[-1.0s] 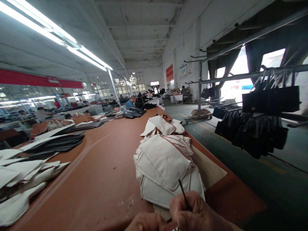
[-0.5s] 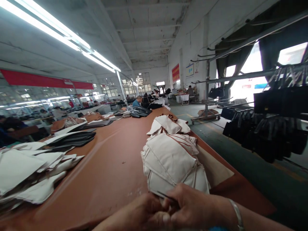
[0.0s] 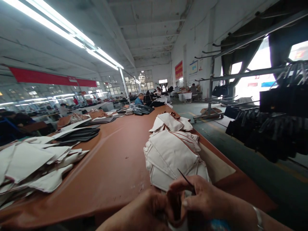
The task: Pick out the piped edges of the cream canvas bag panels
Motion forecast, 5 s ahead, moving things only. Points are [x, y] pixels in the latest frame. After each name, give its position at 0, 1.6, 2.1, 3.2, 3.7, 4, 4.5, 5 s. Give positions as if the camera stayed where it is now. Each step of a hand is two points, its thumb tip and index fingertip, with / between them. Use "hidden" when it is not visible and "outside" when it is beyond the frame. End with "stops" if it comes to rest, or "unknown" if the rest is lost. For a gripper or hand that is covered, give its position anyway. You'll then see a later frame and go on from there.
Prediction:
cream canvas bag panel with brown trim: [176, 216] [186, 209] [199, 215] [169, 127] [163, 111] [170, 119] stops
cream canvas bag panel with brown trim: [173, 154] [173, 154] [173, 154] [173, 154] [173, 154] [172, 152] [166, 171] [188, 143]
thin pointed metal tool with red handle: hidden [201, 195] [205, 186] [189, 129] [185, 116] [191, 142] [192, 164] [205, 110]

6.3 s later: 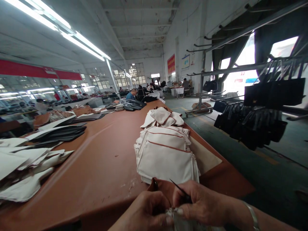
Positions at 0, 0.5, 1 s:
thin pointed metal tool with red handle: [180, 189] [180, 188] [179, 182]
left hand: [179, 223]/[169, 221] [179, 219]/[171, 222] [181, 214]/[172, 218]
right hand: [182, 219]/[180, 214] [184, 217]/[181, 214] [183, 207]/[179, 206]

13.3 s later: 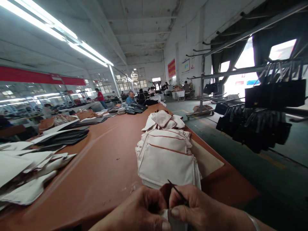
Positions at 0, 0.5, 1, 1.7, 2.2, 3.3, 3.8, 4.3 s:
cream canvas bag panel with brown trim: [172, 217] [176, 213] [174, 201] [185, 215] [184, 215] [180, 195] [162, 139] [154, 115]
thin pointed metal tool with red handle: [178, 191] [183, 191] [184, 189] [186, 185] [189, 189] [190, 198] [180, 141] [176, 117]
left hand: outside/[163, 225] [179, 220]/[169, 223] [180, 217]/[173, 219] [174, 211]/[175, 212] [179, 213]/[176, 213] unknown
right hand: [174, 219]/[177, 217] [179, 213]/[183, 213] [181, 217]/[184, 210] [186, 206]/[186, 205] [187, 208]/[187, 207] [180, 218]/[185, 219] unknown

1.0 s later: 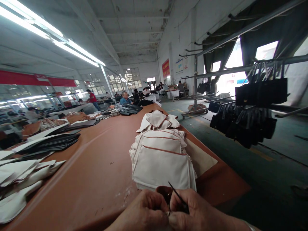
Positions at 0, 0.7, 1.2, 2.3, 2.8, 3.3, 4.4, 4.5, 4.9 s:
cream canvas bag panel with brown trim: [167, 207] [179, 220] [178, 220] [174, 199] [156, 141] [148, 116] [150, 120] stops
cream canvas bag panel with brown trim: [161, 167] [161, 167] [161, 167] [161, 167] [161, 167] [167, 168] [168, 205] [168, 211] [164, 210]
thin pointed metal tool with red handle: [177, 194] [179, 188] [183, 192] [183, 202] [174, 142] [170, 117] [175, 159] [172, 177] [180, 185]
left hand: [173, 225]/[166, 227] [167, 217]/[168, 218] [173, 219]/[170, 219] unknown
right hand: [173, 225]/[177, 216] [180, 212]/[180, 210] [181, 214]/[180, 212] [172, 226]/[179, 226] unknown

